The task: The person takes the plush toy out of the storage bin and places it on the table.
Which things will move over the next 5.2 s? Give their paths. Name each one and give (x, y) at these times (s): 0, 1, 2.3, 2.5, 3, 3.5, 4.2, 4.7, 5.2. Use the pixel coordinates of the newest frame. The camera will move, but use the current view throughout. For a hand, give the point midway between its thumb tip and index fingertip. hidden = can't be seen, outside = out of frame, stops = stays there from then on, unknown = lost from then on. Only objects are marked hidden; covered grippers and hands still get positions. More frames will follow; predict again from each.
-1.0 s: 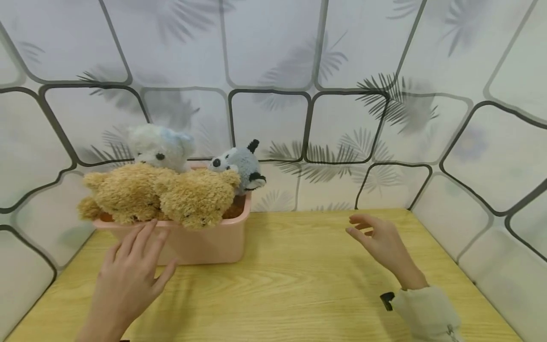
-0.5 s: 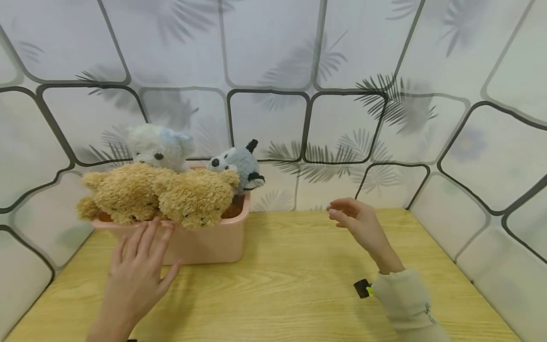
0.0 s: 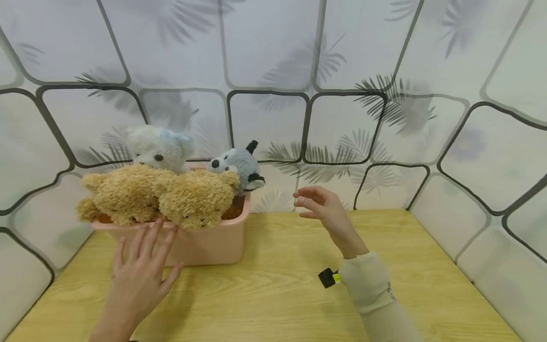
brown teddy bear: (197, 198) (197, 198) (197, 198) (192, 198) (188, 198) (187, 200) (189, 199) (196, 192) (205, 190)
right hand: (298, 195) (259, 183) (229, 182) (225, 182) (210, 186) (201, 195) (205, 189) (215, 180) (223, 180)

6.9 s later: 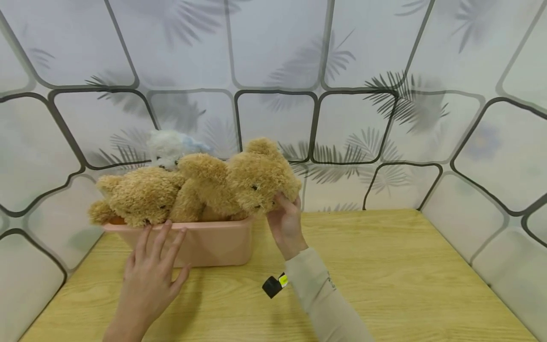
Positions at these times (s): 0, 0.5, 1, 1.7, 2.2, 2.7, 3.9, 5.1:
brown teddy bear: (235, 185) (244, 179) (259, 173) (285, 172) (300, 173) (314, 170) (323, 181) (315, 182)
right hand: (278, 181) (292, 177) (313, 173) (339, 177) (353, 177) (367, 175) (370, 177) (349, 172)

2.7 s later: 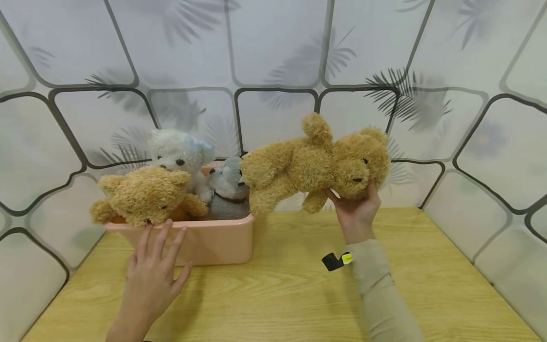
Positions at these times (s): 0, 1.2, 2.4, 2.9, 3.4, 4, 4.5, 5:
brown teddy bear: (315, 168) (322, 179) (312, 181) (305, 184) (298, 186) (295, 187) stops
right hand: (368, 173) (371, 175) (350, 170) (336, 168) (329, 161) (328, 160) (328, 157) (329, 155)

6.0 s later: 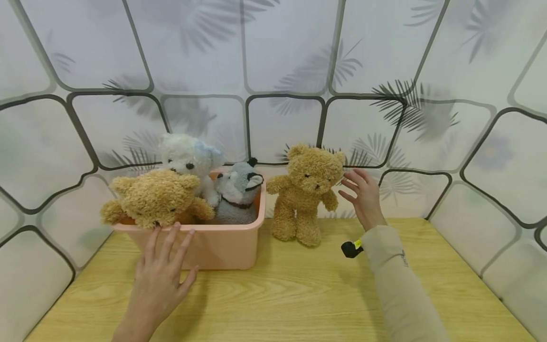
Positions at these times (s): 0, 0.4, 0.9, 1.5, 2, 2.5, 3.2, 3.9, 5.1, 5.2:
right hand: (351, 170) (354, 178) (338, 193) (320, 211) (301, 206) (285, 197) (269, 188) (253, 181) (240, 176) (241, 177)

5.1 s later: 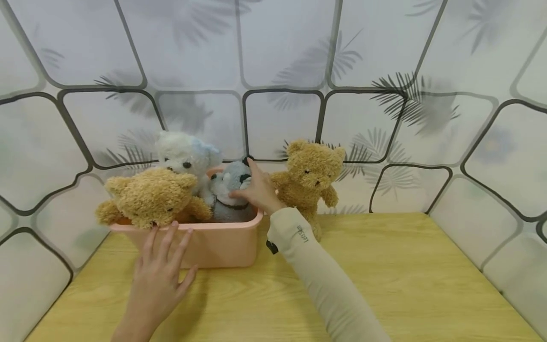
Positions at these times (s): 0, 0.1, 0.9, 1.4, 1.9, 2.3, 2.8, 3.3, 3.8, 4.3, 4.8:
grey and white husky plush: (230, 192) (230, 192) (227, 193) (225, 195) (225, 195) (231, 190) (235, 186) (241, 186) (244, 187) stops
right hand: (238, 174) (240, 174) (239, 186) (238, 187) (234, 190) (241, 179) (246, 170) (258, 170) (265, 175) (272, 180) (280, 184)

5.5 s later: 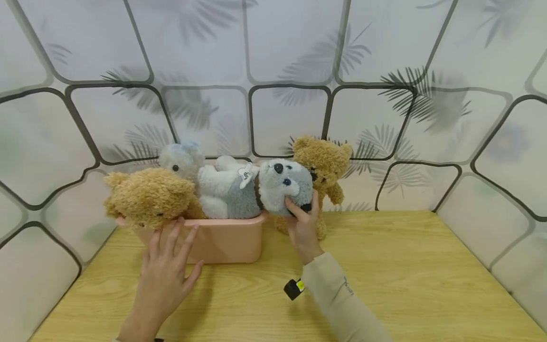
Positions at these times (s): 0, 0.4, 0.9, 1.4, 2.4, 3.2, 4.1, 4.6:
grey and white husky plush: (254, 189) (251, 191) (254, 190) (253, 189) (290, 183) (314, 188) (328, 190) hidden
right hand: (292, 188) (287, 194) (294, 187) (291, 188) (331, 190) (351, 199) (366, 203) unknown

